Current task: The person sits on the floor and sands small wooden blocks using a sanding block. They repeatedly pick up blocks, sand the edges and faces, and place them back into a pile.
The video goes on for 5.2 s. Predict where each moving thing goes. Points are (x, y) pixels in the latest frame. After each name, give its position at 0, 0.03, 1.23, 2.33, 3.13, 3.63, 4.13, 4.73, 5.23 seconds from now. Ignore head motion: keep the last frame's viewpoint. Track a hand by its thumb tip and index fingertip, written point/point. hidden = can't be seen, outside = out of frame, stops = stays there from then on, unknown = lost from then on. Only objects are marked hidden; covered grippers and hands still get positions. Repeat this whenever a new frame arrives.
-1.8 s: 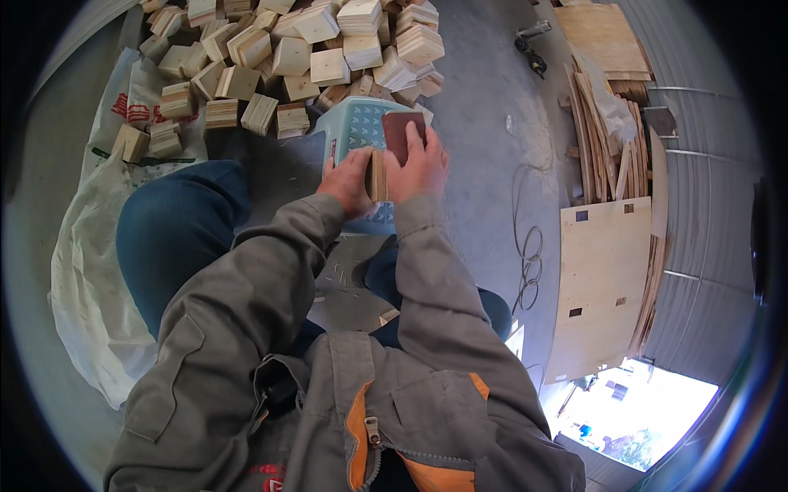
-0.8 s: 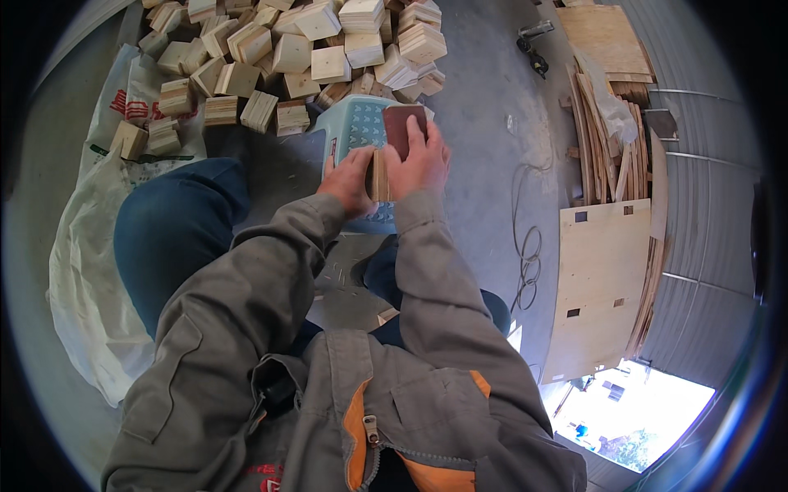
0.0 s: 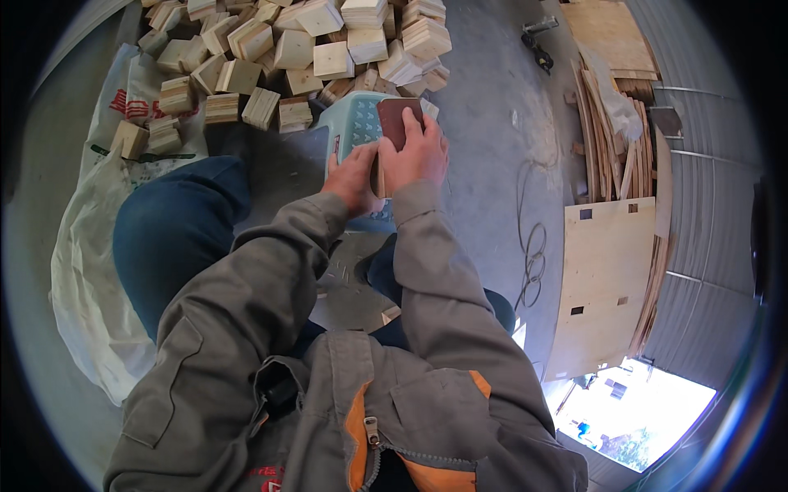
reddish-brown sanding block: (400, 124) (400, 121) (412, 134) (428, 138) (416, 237) (423, 237) (413, 241) (421, 241) (407, 219)
layered plywood block: (379, 175) (379, 173) (385, 171) (394, 171) (397, 170) (396, 189) (392, 186) (393, 161) (392, 164)
left hand: (385, 199)/(380, 146) (384, 198)/(380, 146) (380, 197)/(377, 146) (379, 199)/(379, 147) (385, 197)/(379, 138) (382, 196)/(383, 154) (379, 198)/(372, 156) (379, 183)/(384, 128) (387, 194)/(377, 132)
right hand: (385, 143)/(407, 112) (385, 142)/(407, 110) (395, 154)/(419, 121) (409, 157)/(436, 129) (398, 256)/(430, 228) (403, 250)/(436, 228) (398, 257)/(427, 232) (404, 256)/(436, 232) (385, 242)/(414, 212)

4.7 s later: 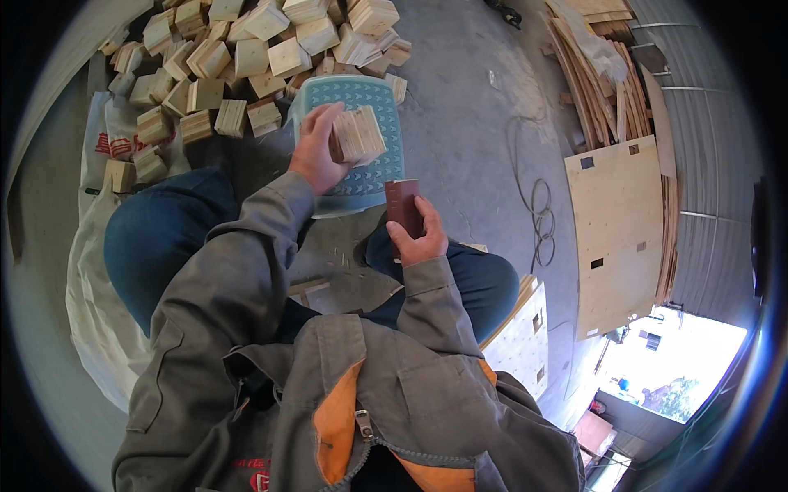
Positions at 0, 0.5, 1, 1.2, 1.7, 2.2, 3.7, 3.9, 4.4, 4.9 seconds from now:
reddish-brown sanding block: (404, 209) (379, 187) (359, 95) (366, 120) (370, 164) (362, 106) (392, 176) (389, 139) (388, 109) (396, 177)
left hand: (350, 160)/(340, 105) (360, 170)/(338, 112) (359, 166)/(342, 117) (360, 165)/(342, 119) stops
right hand: (389, 227)/(418, 198) (363, 215)/(383, 178) (351, 119)/(365, 85) (353, 145)/(367, 109) (359, 189)/(369, 152) (349, 132)/(362, 97) (377, 198)/(395, 163) (375, 159)/(392, 127) (371, 130)/(390, 99) (380, 197)/(397, 164)

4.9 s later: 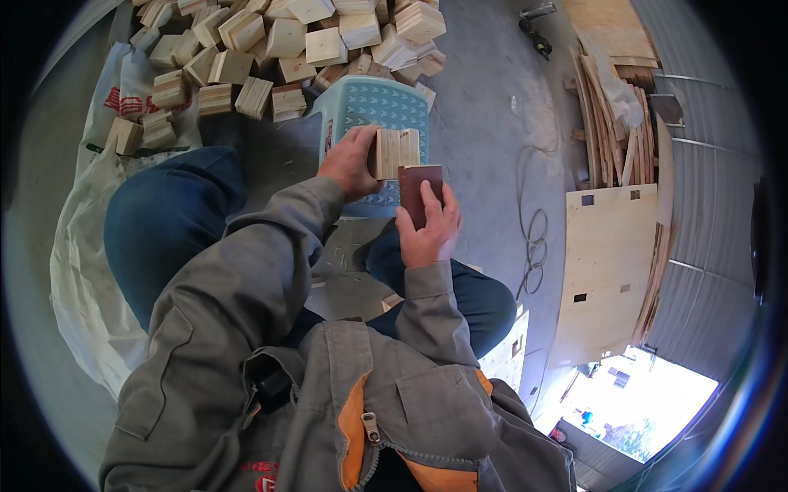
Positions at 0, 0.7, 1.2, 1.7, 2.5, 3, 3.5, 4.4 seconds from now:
reddish-brown sanding block: (420, 194) (427, 129) (424, 179) (432, 107) (427, 148) (434, 133) (425, 189) (424, 185)
right hand: (400, 212)/(424, 182) (408, 148)/(432, 120) (403, 195)/(429, 166) (413, 126)/(435, 100) (408, 164)/(432, 137) (413, 151)/(438, 126) (403, 204)/(429, 176) (402, 201)/(428, 172)

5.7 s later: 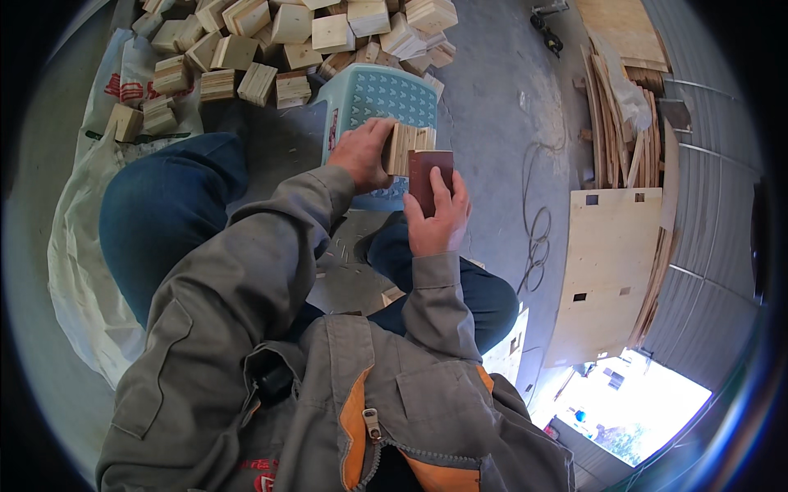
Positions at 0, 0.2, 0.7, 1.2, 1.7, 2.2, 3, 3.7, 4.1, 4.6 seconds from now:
reddish-brown sanding block: (430, 181) (431, 177) (439, 110) (434, 160) (435, 138) (447, 117) (438, 159) (442, 114) (444, 145) (434, 180)
right hand: (408, 198)/(434, 168) (411, 195)/(436, 165) (422, 126)/(445, 101) (413, 181)/(440, 149) (417, 157)/(441, 127) (426, 132)/(453, 108) (418, 178)/(443, 149) (426, 131)/(449, 106) (423, 165)/(450, 138) (414, 199)/(440, 168)

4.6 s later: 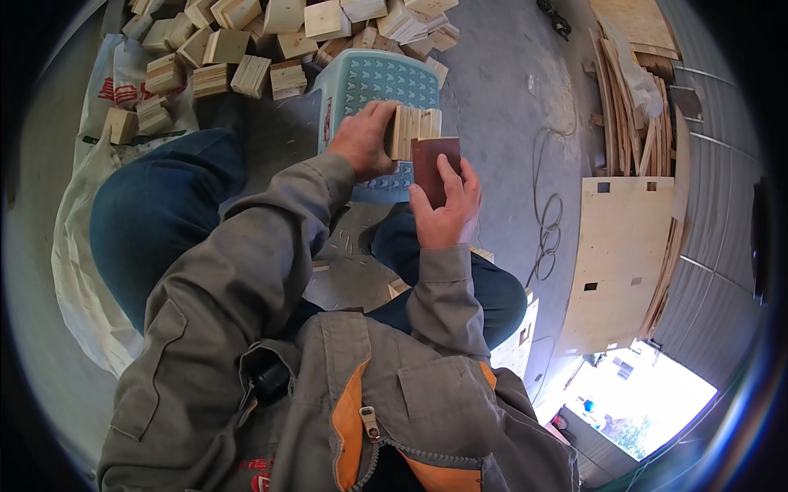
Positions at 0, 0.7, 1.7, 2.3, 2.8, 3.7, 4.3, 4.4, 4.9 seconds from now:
reddish-brown sanding block: (436, 170) (448, 110) (446, 116) (450, 147) (448, 203) (437, 201) (424, 187) (428, 181) (443, 93)
layered plywood block: (411, 129) (409, 136) (410, 132) (417, 136) (413, 134) (389, 148) (387, 147) (390, 146) (399, 147)
left hand: (394, 157)/(399, 107) (394, 161)/(400, 112) (394, 159)/(398, 110) (395, 158)/(402, 109) (392, 162)/(394, 106) (370, 178)/(380, 118) (380, 181)/(373, 111) (382, 177)/(378, 114) (388, 176)/(385, 117)
right hand: (415, 190)/(441, 157) (425, 129)/(453, 101) (428, 136)/(455, 108) (445, 148)/(460, 130) (443, 205)/(459, 182) (432, 203)/(449, 182) (401, 206)/(433, 174) (404, 199)/(435, 167) (435, 87)/(443, 75)

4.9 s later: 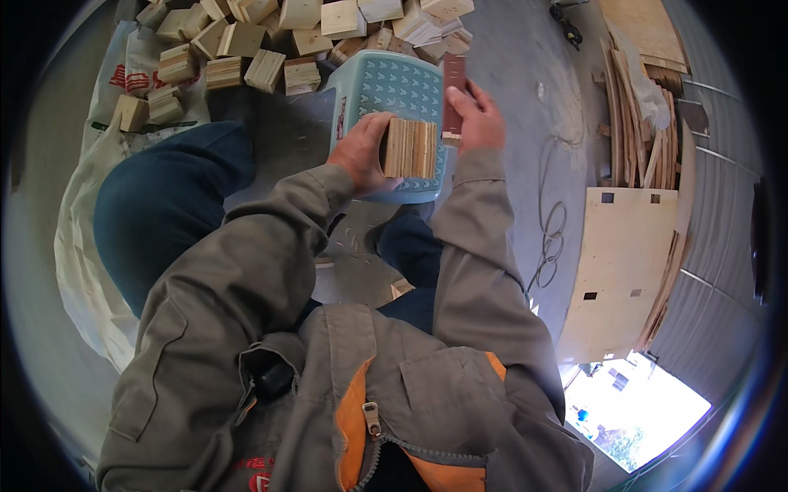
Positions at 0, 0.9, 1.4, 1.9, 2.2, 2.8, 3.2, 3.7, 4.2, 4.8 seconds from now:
reddish-brown sanding block: (453, 96) (446, 167) (444, 113) (438, 189) (444, 115) (439, 188) (442, 145) (449, 118) (441, 185) (452, 109)
right hand: (446, 90)/(454, 78) (423, 181)/(450, 150) (425, 132)/(448, 98) (415, 206)/(440, 172) (427, 134)/(448, 102) (417, 204)/(443, 172) (424, 164)/(448, 130) (427, 138)/(453, 107) (420, 201)/(446, 168) (431, 127)/(455, 97)

